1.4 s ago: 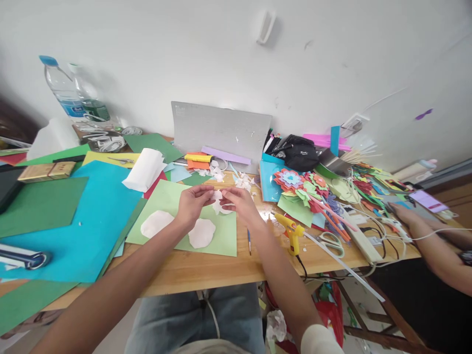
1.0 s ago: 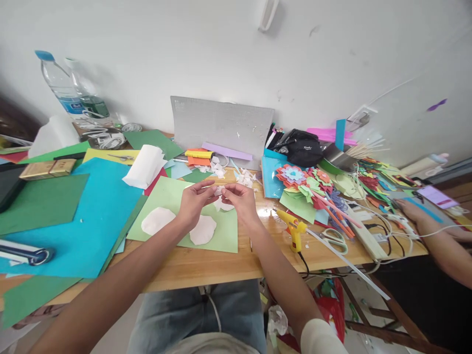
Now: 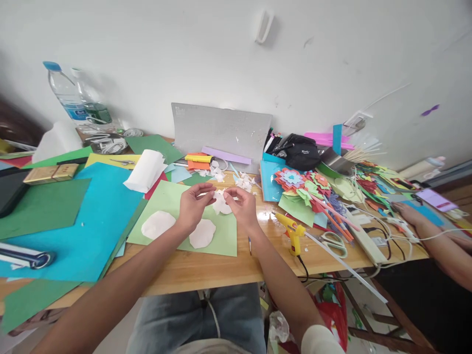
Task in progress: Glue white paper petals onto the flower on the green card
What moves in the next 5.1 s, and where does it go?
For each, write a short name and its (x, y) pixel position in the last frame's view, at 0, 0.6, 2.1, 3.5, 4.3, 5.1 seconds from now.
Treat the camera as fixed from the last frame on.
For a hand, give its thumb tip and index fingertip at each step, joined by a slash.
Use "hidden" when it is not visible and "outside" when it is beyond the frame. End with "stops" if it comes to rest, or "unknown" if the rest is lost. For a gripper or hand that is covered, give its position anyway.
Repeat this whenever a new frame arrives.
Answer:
small white paper petal: (219, 195) (220, 196) (223, 199) (259, 180) (244, 175) hidden
left hand: (216, 192)/(212, 188) (219, 198)/(211, 185) (222, 199)/(220, 199) (213, 191)/(214, 194) (208, 192)/(212, 194) (208, 187)/(209, 191)
right hand: (225, 195)/(223, 195) (222, 196)/(223, 200) (230, 198)/(228, 199) (260, 178)/(259, 180) (246, 173)/(246, 176) (223, 169)/(223, 171)

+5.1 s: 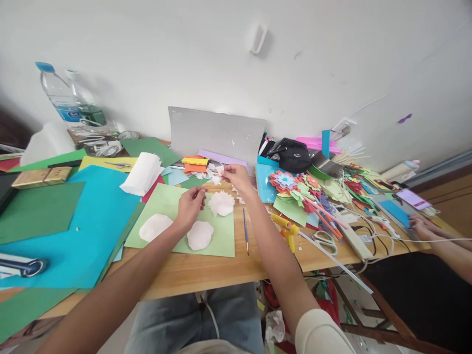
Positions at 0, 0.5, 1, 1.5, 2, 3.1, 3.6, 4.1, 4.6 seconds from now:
small white paper petal: (220, 171) (218, 203) (218, 201) (219, 200) (221, 199) (221, 202) stops
left hand: (207, 190)/(208, 193) (218, 197)/(216, 200) (221, 199)/(218, 198) (219, 198)/(215, 196) (220, 197)/(216, 194) (221, 199)/(219, 198) (222, 199)/(220, 201) (223, 201)/(219, 197) (223, 202)/(220, 197)
right hand: (221, 172)/(220, 173) (218, 203)/(218, 203) (220, 202)/(221, 200) (222, 201)/(218, 201) (226, 199)/(222, 199) (221, 202)/(221, 204) stops

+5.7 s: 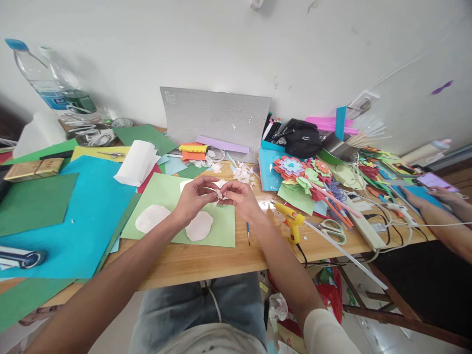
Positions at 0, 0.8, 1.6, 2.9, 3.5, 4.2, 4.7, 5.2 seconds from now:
small white paper petal: (219, 193) (217, 192) (218, 191) (217, 191) (218, 191) (217, 191) (217, 191) (250, 170)
left hand: (220, 196)/(218, 183) (218, 194)/(216, 184) (220, 194)/(217, 187) (215, 195)/(216, 188) (218, 190)/(216, 186) (218, 191)/(213, 188) (218, 188)/(213, 184) (204, 182)/(206, 182)
right hand: (222, 194)/(223, 194) (218, 193)/(219, 194) (218, 192)/(219, 192) (220, 187)/(220, 192) (216, 191)/(217, 196) (216, 194)/(217, 196) (220, 191)/(219, 194) (252, 170)/(254, 167)

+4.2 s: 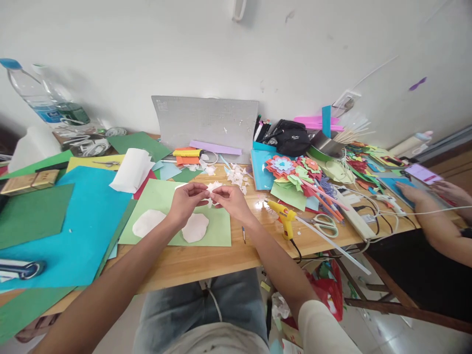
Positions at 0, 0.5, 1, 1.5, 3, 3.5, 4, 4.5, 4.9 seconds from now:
small white paper petal: (210, 194) (211, 194) (243, 172) hidden hidden hidden hidden hidden hidden
small white paper petal: hidden hidden hidden (205, 159) (212, 190) (211, 190) (211, 191) (208, 193) (212, 194)
left hand: (211, 193)/(207, 191) (210, 191)/(207, 187) (198, 185)/(200, 185) (194, 187)/(196, 185) (210, 191)/(211, 194) (211, 190)/(210, 194) (209, 188)/(209, 188) (204, 185)/(203, 189) (194, 177)/(193, 181)
right hand: (209, 196)/(210, 199) (213, 193)/(212, 197) (245, 172)/(247, 168) (208, 157)/(206, 154) (214, 187)/(213, 190) (213, 189)/(212, 190) (213, 190)/(210, 191) (213, 190)/(210, 189) (215, 188)/(213, 189)

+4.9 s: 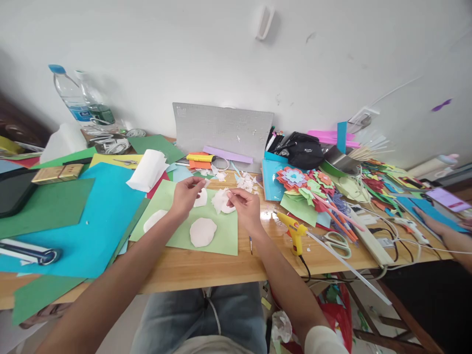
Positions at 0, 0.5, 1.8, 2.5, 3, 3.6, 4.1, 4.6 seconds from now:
left hand: (208, 180)/(206, 183) (197, 169)/(197, 170) (224, 198)/(220, 198) (222, 195)/(218, 194) (222, 194)/(218, 195) (224, 197)/(221, 195) stops
right hand: (228, 193)/(226, 193) (231, 191)/(229, 192) (226, 196)/(225, 192) (228, 200)/(221, 198) (229, 196)/(224, 197) (223, 200)/(224, 203) stops

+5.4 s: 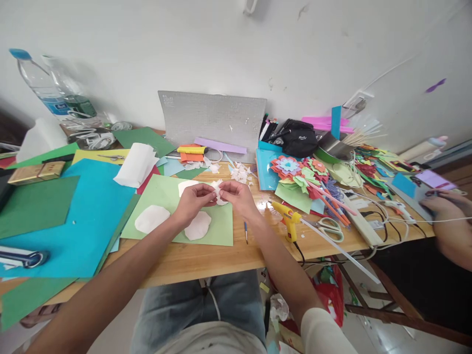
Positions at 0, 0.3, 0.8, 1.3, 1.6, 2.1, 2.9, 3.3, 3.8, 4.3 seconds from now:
small white paper petal: (218, 191) (218, 192) (217, 192) (216, 191) (221, 189) (249, 177) hidden hidden hidden hidden
small white paper petal: hidden hidden hidden hidden hidden (213, 168) (209, 167) (207, 166) (207, 176) (216, 188)
left hand: (219, 194)/(215, 194) (217, 193)/(215, 192) (217, 193)/(216, 193) (217, 192)/(212, 190) (216, 192)/(212, 187) (206, 186)/(209, 186) (197, 183)/(201, 182) (200, 186)/(205, 185) (205, 180)/(208, 181) (215, 191)/(213, 191)
right hand: (219, 193)/(218, 190) (220, 194)/(217, 192) (219, 192)/(218, 193) (217, 193)/(217, 194) (227, 186)/(226, 188) (256, 175)/(252, 175) (216, 169)/(213, 166) (214, 165)/(212, 168) (213, 174)/(215, 176) (217, 188)/(218, 182)

